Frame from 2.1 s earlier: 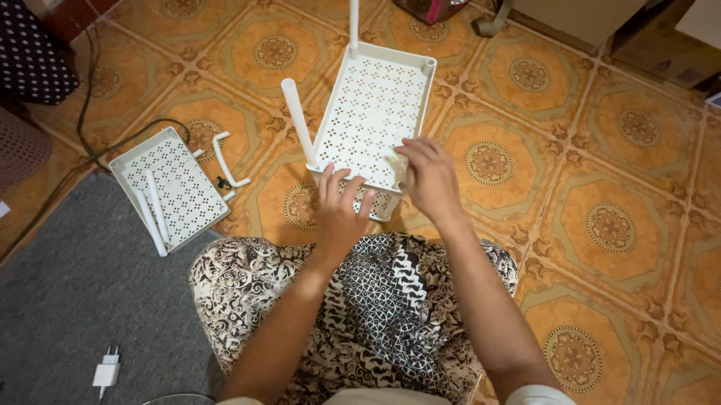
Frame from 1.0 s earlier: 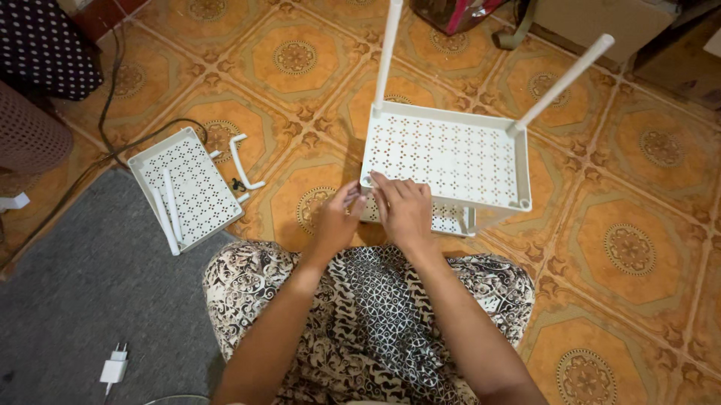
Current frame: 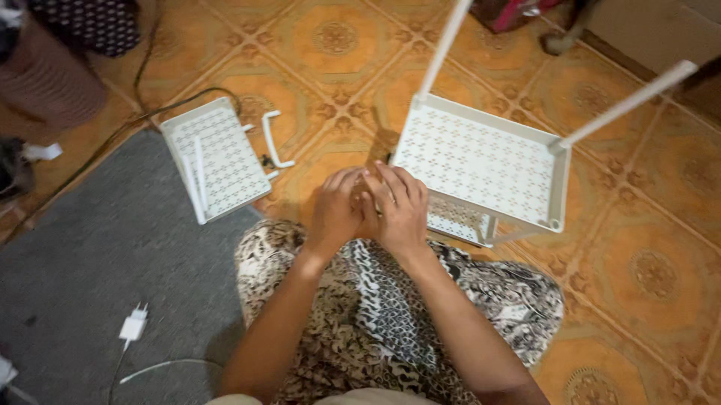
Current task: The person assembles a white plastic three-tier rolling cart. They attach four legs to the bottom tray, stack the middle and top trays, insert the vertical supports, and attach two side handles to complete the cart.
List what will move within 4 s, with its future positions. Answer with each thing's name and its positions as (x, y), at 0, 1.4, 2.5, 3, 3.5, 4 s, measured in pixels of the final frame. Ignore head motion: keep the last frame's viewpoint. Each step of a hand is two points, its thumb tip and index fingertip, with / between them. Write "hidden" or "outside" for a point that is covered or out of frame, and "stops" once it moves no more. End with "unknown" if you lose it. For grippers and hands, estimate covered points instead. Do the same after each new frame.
white plastic support rod: (194, 190) (183, 188) (190, 149) (277, 119) (395, 109) (411, 126)
left hand: (359, 195)/(362, 170) (200, 211)/(189, 213) (205, 181)/(205, 170) (273, 161)/(274, 147) (372, 161)/(376, 144) (386, 167)/(391, 148)
right hand: (365, 194)/(367, 173) (208, 200)/(210, 169) (204, 174)/(207, 170) (275, 160)/(277, 144) (382, 155)/(388, 138) (394, 162)/(397, 142)

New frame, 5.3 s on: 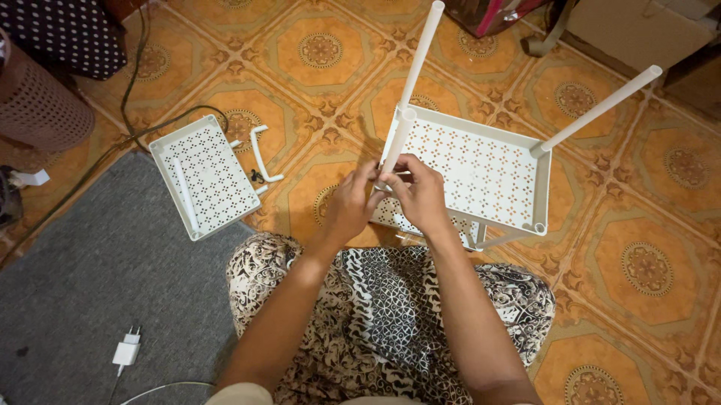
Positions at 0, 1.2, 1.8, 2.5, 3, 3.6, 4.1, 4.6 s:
white plastic support rod: (186, 195) (186, 195) (186, 195) (186, 195) (186, 195) (185, 175) (197, 147) (222, 142)
left hand: (384, 194)/(375, 162) (383, 194)/(372, 162) (356, 196)/(341, 168) (214, 214)/(192, 197) (199, 212)/(181, 203) (203, 200)/(201, 207) (209, 187)/(201, 170) (244, 178)/(237, 166)
right hand: (385, 174)/(387, 163) (378, 176)/(392, 171) (361, 199)/(375, 194) (222, 208)/(213, 177) (207, 207)/(195, 169) (219, 204)/(217, 178) (217, 176)/(216, 168) (249, 176)/(250, 166)

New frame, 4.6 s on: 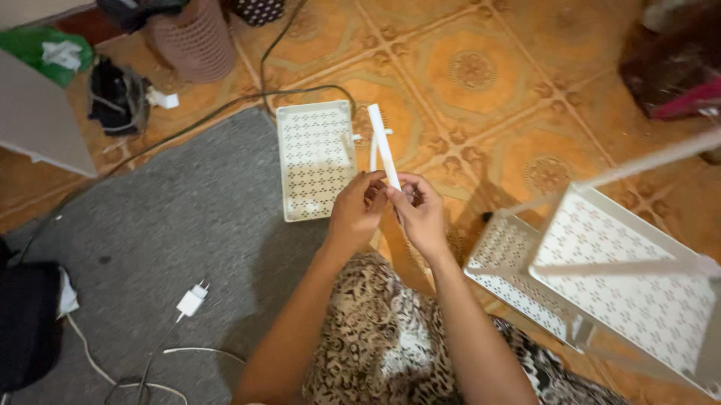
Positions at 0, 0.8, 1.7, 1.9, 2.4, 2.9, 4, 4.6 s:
white wheeled cart frame with two trays: (603, 281) (603, 281) (585, 255) (585, 255) (591, 257) (603, 264) (642, 285) (661, 301)
white plastic support rod: (384, 149) (556, 294) outside outside outside outside outside outside
left hand: (387, 192)/(384, 176) (518, 306)/(522, 291) (716, 374)/outside (706, 367)/outside (687, 361)/(702, 351) (700, 379)/(694, 361) (687, 361)/(695, 347) (559, 314)/(574, 301)
right hand: (391, 190)/(393, 179) (521, 321)/(523, 304) outside outside outside outside (698, 367)/outside (603, 313)/(594, 323)

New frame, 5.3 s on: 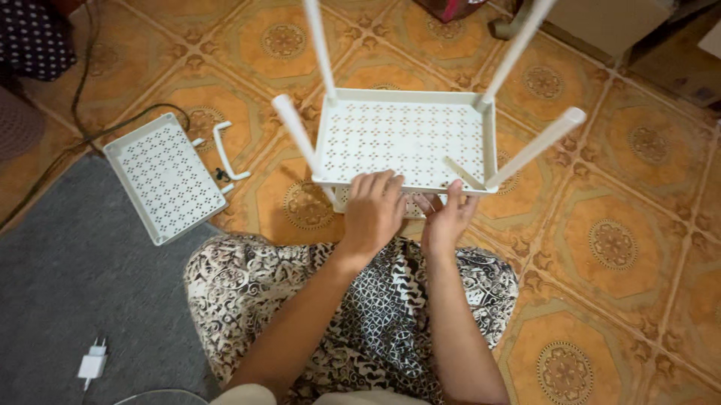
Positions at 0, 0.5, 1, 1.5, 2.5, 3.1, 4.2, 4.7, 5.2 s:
white wheeled cart frame with two trays: (406, 144) (401, 136) (388, 134) (413, 135) (426, 153) (435, 162) stops
white perforated tray: (166, 178) (166, 178) (166, 178) (166, 178) (166, 178) (166, 178) (171, 177) (168, 176) (158, 157)
left hand: (408, 195)/(401, 175) (433, 185)/(432, 178) (421, 172)/(419, 168) (396, 167)/(396, 163) (397, 196)/(390, 197) (324, 215)/(305, 194) (203, 228)/(195, 219) (188, 224)/(191, 216) (148, 176)/(143, 172)
right hand: (458, 184)/(469, 176) (470, 191)/(459, 187) (446, 199)/(455, 201) (470, 195)/(482, 192) (500, 204)/(527, 198) (342, 217)/(352, 193) (217, 201)/(216, 183) (213, 195)/(214, 184) (214, 181)/(215, 163)

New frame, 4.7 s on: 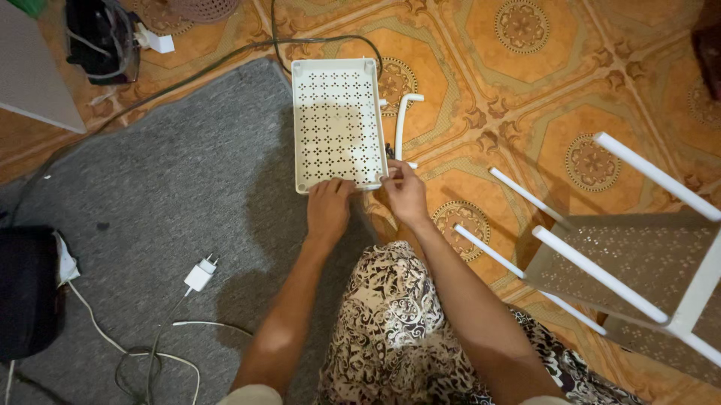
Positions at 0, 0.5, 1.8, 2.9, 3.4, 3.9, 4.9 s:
white wheeled cart frame with two trays: (636, 270) (636, 270) (636, 270) (649, 268) (653, 268) (650, 268) (671, 255)
white perforated tray: (339, 125) (378, 131) (517, 178) (539, 179) (538, 178) (541, 177) (544, 172)
white plastic support rod: (599, 275) (599, 275) (599, 275) (617, 296) (631, 305) (639, 311) outside
left hand: (346, 194)/(351, 186) (383, 164)/(380, 157) (514, 185)/(506, 167) (512, 211)/(514, 193) (511, 211)/(509, 192) (518, 215)/(513, 191) (505, 228)/(499, 222)
right hand: (383, 175)/(387, 161) (426, 187)/(434, 165) (504, 244)/(517, 224) (559, 260)/(566, 246) (559, 258)/(564, 245) (556, 256)/(559, 243) (598, 246)/(607, 235)

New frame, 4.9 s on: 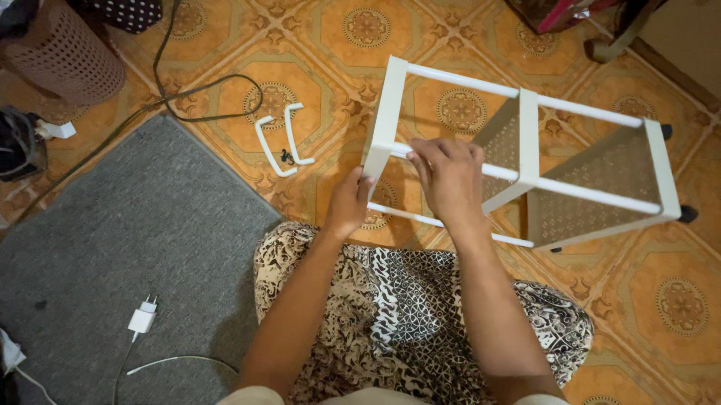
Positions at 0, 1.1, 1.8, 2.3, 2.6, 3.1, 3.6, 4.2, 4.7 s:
white wheeled cart frame with two trays: (535, 163) (521, 156) (506, 162) (504, 168) (504, 169) (505, 168) (503, 167) (528, 166) (530, 159)
white perforated tray: (383, 124) (385, 127) (388, 137) (390, 144) (390, 144) (392, 141) (389, 139) (396, 140) (385, 143)
white plastic support rod: (417, 217) (423, 214) (431, 213) (434, 215) (436, 215) (434, 215) (435, 212) (474, 157) (468, 114)
white plastic support rod: (455, 162) (476, 94) stops
left hand: (371, 176)/(370, 175) (373, 199)/(372, 168) (376, 193)/(376, 169) (377, 191)/(378, 174) (376, 192)/(377, 173) (379, 193)/(376, 175) (380, 190)/(378, 169) (389, 194)/(386, 197) (383, 175)/(378, 190)
right hand: (410, 155)/(412, 145) (420, 218)/(405, 204) (421, 215)/(411, 202) (412, 216)/(409, 205) (412, 216)/(409, 204) (411, 216)/(411, 205) (412, 214)/(409, 202) (446, 157)/(452, 147) (402, 214)/(404, 199)

